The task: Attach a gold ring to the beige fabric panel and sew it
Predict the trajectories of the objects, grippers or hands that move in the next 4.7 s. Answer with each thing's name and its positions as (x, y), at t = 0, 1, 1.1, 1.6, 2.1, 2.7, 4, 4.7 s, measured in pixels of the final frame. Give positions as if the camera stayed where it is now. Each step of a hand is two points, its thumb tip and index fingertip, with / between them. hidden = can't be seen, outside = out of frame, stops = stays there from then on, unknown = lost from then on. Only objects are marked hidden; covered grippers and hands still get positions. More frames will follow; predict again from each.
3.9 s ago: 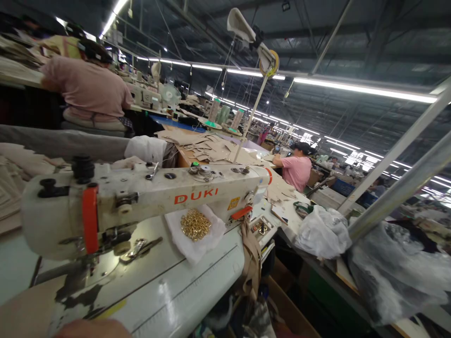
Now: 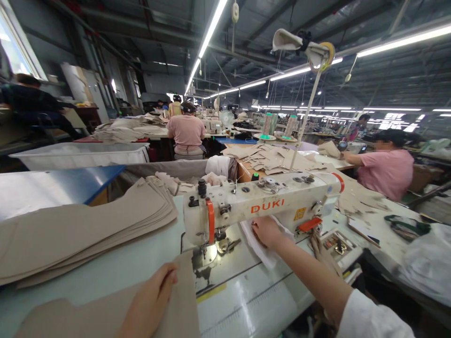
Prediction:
small gold ring: hidden hidden (244, 245) (216, 269) (205, 283) (201, 291) (185, 331) (188, 336)
small beige fabric tab: hidden hidden hidden hidden (197, 288) (196, 292) (182, 337) outside
left hand: (173, 273)/(177, 273) (177, 275)/(182, 275) (176, 277)/(183, 276) (174, 279)/(183, 281) (190, 290)/(201, 290) (191, 295)/(200, 296) outside outside

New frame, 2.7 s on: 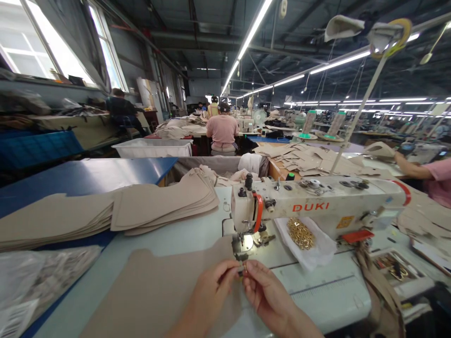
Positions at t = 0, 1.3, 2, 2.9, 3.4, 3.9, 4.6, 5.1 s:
beige fabric panel: (166, 293) (166, 293) (166, 293) (166, 293) (166, 293) (169, 303) (172, 308) (171, 306)
small gold ring: (245, 268) (233, 296) (234, 300) (240, 289) (241, 288) (233, 263) (235, 257) hidden
small beige fabric tab: (240, 268) (231, 300) (232, 303) (236, 290) (239, 288) (237, 262) (237, 256) hidden
left hand: (236, 269)/(243, 273) (228, 309)/(227, 304) (226, 308)/(229, 304) (239, 290)/(232, 289) (235, 280)/(232, 283) (225, 268)/(229, 256) (232, 256)/(235, 265) (231, 258)/(235, 265)
right hand: (247, 264)/(245, 266) (230, 313)/(235, 297) (241, 304)/(240, 309) (239, 291)/(242, 288) (243, 290)/(240, 298) (236, 265)/(239, 268) (237, 261)/(236, 264) (244, 264)/(240, 267)

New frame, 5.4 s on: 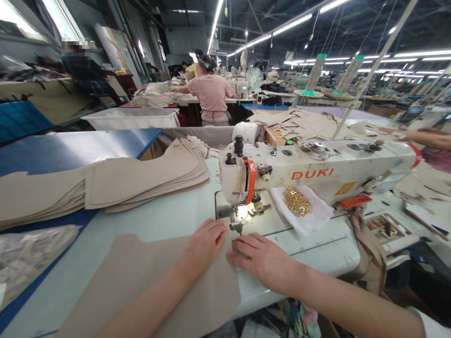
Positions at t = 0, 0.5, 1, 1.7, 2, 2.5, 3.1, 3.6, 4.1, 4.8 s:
beige fabric panel: (155, 282) (156, 279) (155, 278) (157, 280) (156, 280) (157, 280) (159, 276) (176, 252) (179, 247) (177, 251)
left hand: (223, 230)/(228, 235) (224, 229)/(228, 235) (225, 229)/(228, 236) (227, 230)/(230, 237) (227, 229)/(229, 236) (227, 230)/(229, 236) (228, 229)/(232, 233) (237, 215)/(240, 219) (235, 212)/(237, 218) (235, 211)/(238, 216)
right hand: (239, 266)/(229, 258) (244, 269)/(239, 264) (228, 255)/(229, 254) (228, 254)/(227, 253) (228, 254)/(227, 253) (229, 252)/(226, 248) (230, 245)/(229, 242) (238, 231)/(238, 228) (238, 225)/(238, 226) (237, 226)/(237, 225)

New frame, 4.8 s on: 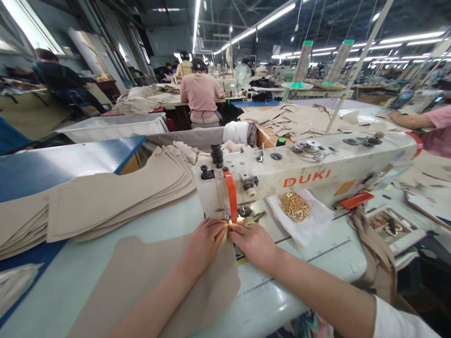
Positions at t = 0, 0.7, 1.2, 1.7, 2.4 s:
left hand: (226, 225)/(231, 229) (221, 238)/(232, 229) (221, 242)/(232, 231) (221, 238)/(230, 228) (223, 237)/(229, 227)

